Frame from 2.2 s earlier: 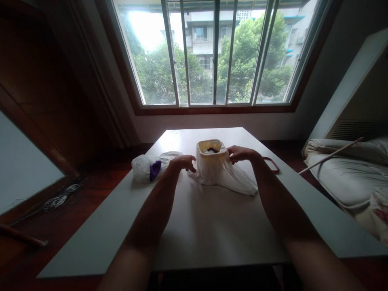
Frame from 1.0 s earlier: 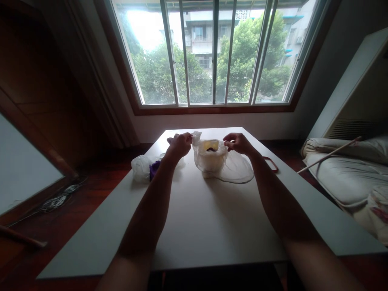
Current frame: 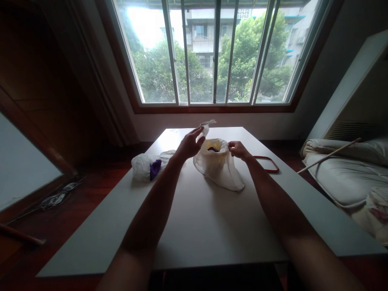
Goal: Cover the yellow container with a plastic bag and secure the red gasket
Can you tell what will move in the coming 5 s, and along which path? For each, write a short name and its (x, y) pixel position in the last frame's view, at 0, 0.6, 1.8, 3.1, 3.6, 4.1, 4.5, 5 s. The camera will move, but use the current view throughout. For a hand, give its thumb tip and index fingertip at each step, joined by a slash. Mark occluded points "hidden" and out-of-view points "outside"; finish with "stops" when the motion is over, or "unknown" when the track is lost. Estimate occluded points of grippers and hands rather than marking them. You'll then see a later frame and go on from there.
white translucent plastic bag: (216, 162) (213, 152) (218, 162) (215, 157) (218, 154) (215, 159) (218, 161) (219, 152)
left hand: (205, 137)/(205, 128) (197, 127)/(190, 112) (191, 145)/(195, 139) (181, 133)/(181, 129) (195, 137)/(194, 134) (216, 149)/(216, 142) (211, 145)/(218, 145) (219, 152)/(214, 134)
right hand: (226, 149)/(225, 149) (229, 134)/(230, 126) (227, 144)/(232, 149) (240, 149)/(242, 147) (230, 139)/(230, 136) (221, 150)/(214, 139) (216, 152)/(212, 130) (223, 144)/(218, 139)

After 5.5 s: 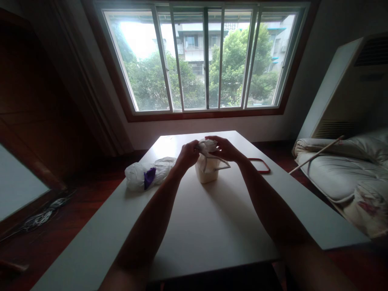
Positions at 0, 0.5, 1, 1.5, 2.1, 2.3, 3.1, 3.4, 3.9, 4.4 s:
white translucent plastic bag: (210, 153) (214, 151) (210, 147) (211, 149) (214, 144) (215, 144) (218, 138) (222, 135) (225, 139) (228, 144)
yellow plastic container: (207, 169) (207, 169) (207, 169) (207, 169) (210, 167) (210, 166) (209, 162) (206, 160) (201, 158) (189, 153)
left hand: (197, 150)/(202, 151) (208, 148)/(207, 136) (204, 152)/(205, 145) (206, 151)/(208, 144) (214, 168)/(198, 139) (213, 168)/(196, 139) (208, 163)/(193, 137) (206, 162)/(192, 133) (203, 162)/(189, 135) (193, 153)/(179, 139)
right hand: (209, 153)/(205, 139) (212, 149)/(212, 146) (210, 150)/(208, 145) (207, 159)/(207, 150) (211, 153)/(210, 144) (211, 153)/(211, 145) (217, 140)/(219, 132) (226, 127)/(227, 125) unknown

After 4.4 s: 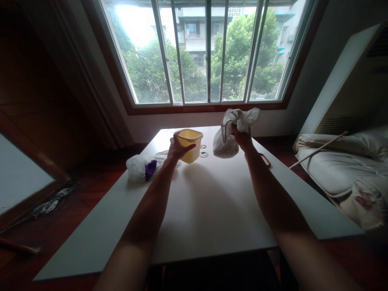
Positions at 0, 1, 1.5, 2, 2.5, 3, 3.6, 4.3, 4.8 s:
white translucent plastic bag: (229, 137) (220, 151) (216, 154) (216, 153) (216, 153) (210, 161) (216, 153) (218, 153) (220, 153)
yellow plastic container: (189, 145) (186, 147) (180, 148) stops
left hand: (194, 147)/(179, 133) (194, 142)/(176, 129) (208, 146)/(204, 148) (181, 139)/(182, 136) (189, 148)/(187, 134) (203, 143)/(203, 146) (175, 135)/(182, 133) (180, 137)/(180, 136) (175, 138)/(181, 136)
right hand: (229, 124)/(229, 124) (218, 139)/(219, 137) (213, 150)/(213, 146) (228, 136)/(229, 134) (223, 139)/(223, 135) (216, 143)/(217, 141) (240, 126)/(238, 125) (226, 128)/(225, 130) (235, 124)/(230, 126)

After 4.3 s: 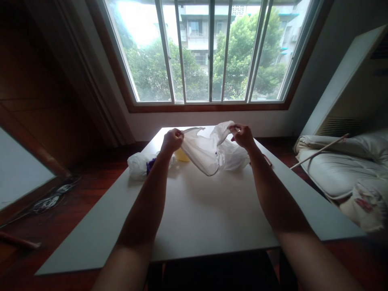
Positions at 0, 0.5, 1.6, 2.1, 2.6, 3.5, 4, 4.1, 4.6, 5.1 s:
white translucent plastic bag: (219, 152) (222, 152) (221, 160) (220, 159) (219, 153) (209, 156) (207, 157) (208, 156) (208, 163) (212, 165)
left hand: (182, 135)/(182, 134) (177, 136)/(182, 134) (202, 174)/(195, 164) unknown
right hand: (229, 127)/(227, 129) (238, 123)/(233, 125) (226, 146)/(232, 148) (216, 147)/(231, 137) (230, 151)/(230, 148) (236, 130)/(231, 131) (246, 122)/(243, 121) (249, 123)/(245, 122) (222, 157)/(216, 157) (217, 152)/(213, 151)

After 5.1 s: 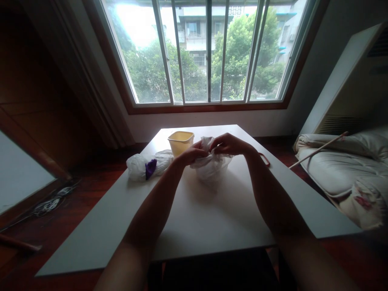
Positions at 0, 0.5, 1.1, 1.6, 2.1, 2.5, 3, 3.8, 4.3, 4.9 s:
white translucent plastic bag: (210, 166) (212, 168) (215, 169) (217, 170) (219, 171) (220, 171) (220, 170) (217, 169) (216, 166) (205, 152)
left hand: (209, 156)/(212, 146) (218, 157)/(216, 151) (217, 155)/(220, 153) (212, 148)/(215, 139) (213, 159)/(213, 143) (213, 155)/(216, 139) (213, 146)/(207, 153) (208, 138)/(209, 147) (206, 138)/(201, 147) (184, 141)/(179, 148)
right hand: (214, 153)/(210, 151) (215, 145)/(213, 145) (214, 139)/(213, 139) (218, 136)/(219, 137) (216, 138)/(223, 141) (218, 136)/(224, 141) (215, 133)/(220, 136) (209, 149)/(210, 148) (217, 135)/(218, 139) (240, 133)/(240, 135)

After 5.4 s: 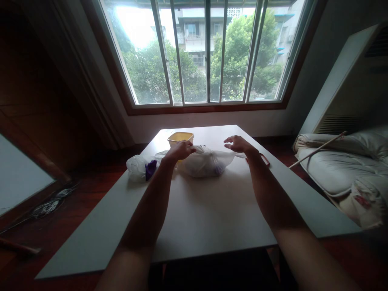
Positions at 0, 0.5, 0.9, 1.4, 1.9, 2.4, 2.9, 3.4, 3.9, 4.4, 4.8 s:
white translucent plastic bag: (204, 162) (208, 166) (209, 164) (212, 156) (209, 145) (213, 157) (208, 162) (208, 160) (212, 154) (221, 153) (219, 158)
left hand: (196, 150)/(193, 147) (206, 160)/(207, 154) (207, 156)/(208, 155) (208, 143)/(205, 146) (197, 139)/(196, 141) (200, 143)/(200, 141) (211, 146)/(209, 136) (204, 143)/(207, 143) (202, 138)/(204, 140) (188, 154)/(191, 156) (212, 160)/(208, 152)
right hand: (225, 146)/(224, 144) (224, 161)/(219, 157) (220, 150)/(219, 151) (224, 136)/(223, 137) (233, 136)/(229, 136) (233, 140)/(232, 138) (214, 141)/(211, 135) (213, 156)/(209, 151) (222, 153)/(219, 154) (227, 146)/(225, 143) (221, 148)/(216, 146)

